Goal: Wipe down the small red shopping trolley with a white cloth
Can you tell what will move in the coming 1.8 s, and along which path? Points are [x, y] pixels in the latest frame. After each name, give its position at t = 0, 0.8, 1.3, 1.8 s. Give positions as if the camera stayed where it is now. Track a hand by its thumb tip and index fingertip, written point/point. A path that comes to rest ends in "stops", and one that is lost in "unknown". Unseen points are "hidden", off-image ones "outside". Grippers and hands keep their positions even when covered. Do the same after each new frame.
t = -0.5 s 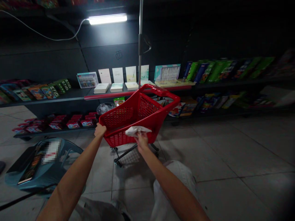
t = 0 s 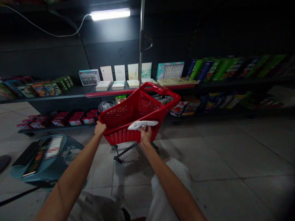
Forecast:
white cloth: [138, 129] [136, 129] [151, 127] [116, 141]

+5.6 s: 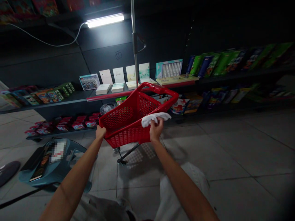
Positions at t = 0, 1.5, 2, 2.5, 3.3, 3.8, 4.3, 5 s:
small red shopping trolley: [134, 121] [133, 124] [130, 126] [129, 126] [128, 126] [126, 127] [126, 128] [123, 123]
white cloth: [154, 118] [145, 112] [146, 111] [155, 107] [162, 104] [156, 116] [179, 104] [148, 116]
left hand: [105, 128]/[102, 127] [127, 131]/[126, 132] [123, 132]/[122, 132] [121, 131]/[120, 131] [116, 125]/[112, 131] [109, 128]/[106, 132] [107, 128]/[105, 132] [129, 127]/[133, 127]
right hand: [153, 120]/[155, 118] [143, 120]/[144, 117] [146, 118]/[146, 116] [154, 115]/[155, 113] [163, 110]/[164, 110] [160, 116]/[160, 117] [180, 103]/[179, 101] [152, 116]/[148, 113]

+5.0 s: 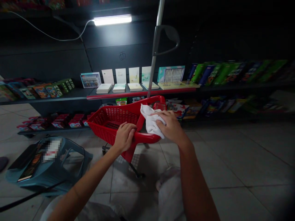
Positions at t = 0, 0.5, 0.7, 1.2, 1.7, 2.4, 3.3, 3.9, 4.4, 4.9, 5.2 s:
white cloth: [152, 120] [149, 121] [148, 119] [143, 103] [138, 116] hidden [129, 121] [127, 122] [124, 121] [138, 114] [152, 108]
left hand: [131, 130]/[135, 131] [131, 129]/[131, 136] [132, 129]/[131, 136] [133, 130]/[133, 136] [129, 128]/[130, 132] [126, 126]/[128, 131] [117, 127]/[122, 131] [115, 127]/[120, 130] [137, 133]/[136, 132] [134, 133]/[134, 133] [134, 133]/[134, 133]
right hand: [156, 121]/[152, 116] [152, 119]/[150, 119] [150, 114]/[149, 115] [144, 106]/[142, 102] [134, 119]/[135, 115] unknown

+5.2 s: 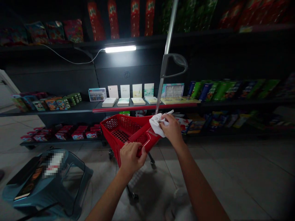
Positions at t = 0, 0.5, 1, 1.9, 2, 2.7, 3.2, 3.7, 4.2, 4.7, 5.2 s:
small red shopping trolley: [131, 135] [134, 136] [131, 137] [131, 139] [131, 139] [139, 142] [138, 142] [135, 141] [134, 141] [134, 142] [129, 142]
white cloth: [158, 123] [145, 132] [152, 125] [161, 129] [162, 130] [176, 133] [174, 137] [165, 141] [160, 142] [165, 134] [156, 124]
left hand: [142, 149]/[142, 148] [136, 150]/[137, 152] [129, 152]/[128, 158] [123, 155]/[122, 159] [122, 155]/[121, 160] [118, 154]/[117, 159] [106, 149]/[111, 152] [96, 143]/[102, 144] [130, 146]/[133, 140] [132, 144]/[135, 138] [119, 145]/[125, 139]
right hand: [162, 123]/[160, 121] [144, 138]/[145, 130] [154, 132]/[152, 127] [164, 134]/[162, 130] [165, 134]/[163, 131] [182, 136]/[179, 133] [180, 139]/[178, 138] [169, 142]/[170, 143] [163, 144]/[165, 144] [169, 138]/[167, 134] [157, 126]/[158, 119]

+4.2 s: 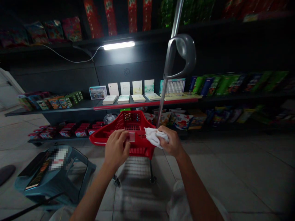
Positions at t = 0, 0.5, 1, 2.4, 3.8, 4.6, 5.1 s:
small red shopping trolley: [130, 136] [130, 137] [126, 137] [121, 137] [133, 136] [131, 134] [131, 132]
white cloth: [154, 136] [160, 128] [151, 119] [121, 130] [145, 135] [139, 134] [138, 133]
left hand: [126, 140]/[129, 135] [128, 138]/[132, 133] [116, 140]/[122, 134] [92, 129]/[100, 126] [98, 128]/[98, 133] [92, 124]/[96, 127] [92, 125]/[96, 125]
right hand: [158, 137]/[159, 137] [164, 132]/[162, 129] [151, 121]/[153, 114] [117, 132]/[117, 130] [146, 137]/[145, 131] [140, 135]/[139, 130] [139, 135]/[139, 130]

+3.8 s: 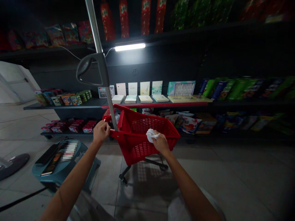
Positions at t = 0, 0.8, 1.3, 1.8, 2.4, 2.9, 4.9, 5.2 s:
white cloth: [152, 135] [146, 134] [144, 133] [144, 134] [145, 134] [151, 134] [161, 134] [142, 133]
left hand: [108, 125]/[108, 130] [103, 121]/[106, 124] [103, 122]/[106, 123] unknown
right hand: [152, 137]/[151, 131] [147, 135]/[146, 130] [146, 134]/[145, 130] [146, 135]/[144, 130] [147, 135]/[144, 130] [153, 134]/[150, 128] [164, 137]/[160, 131] [148, 138]/[142, 129]

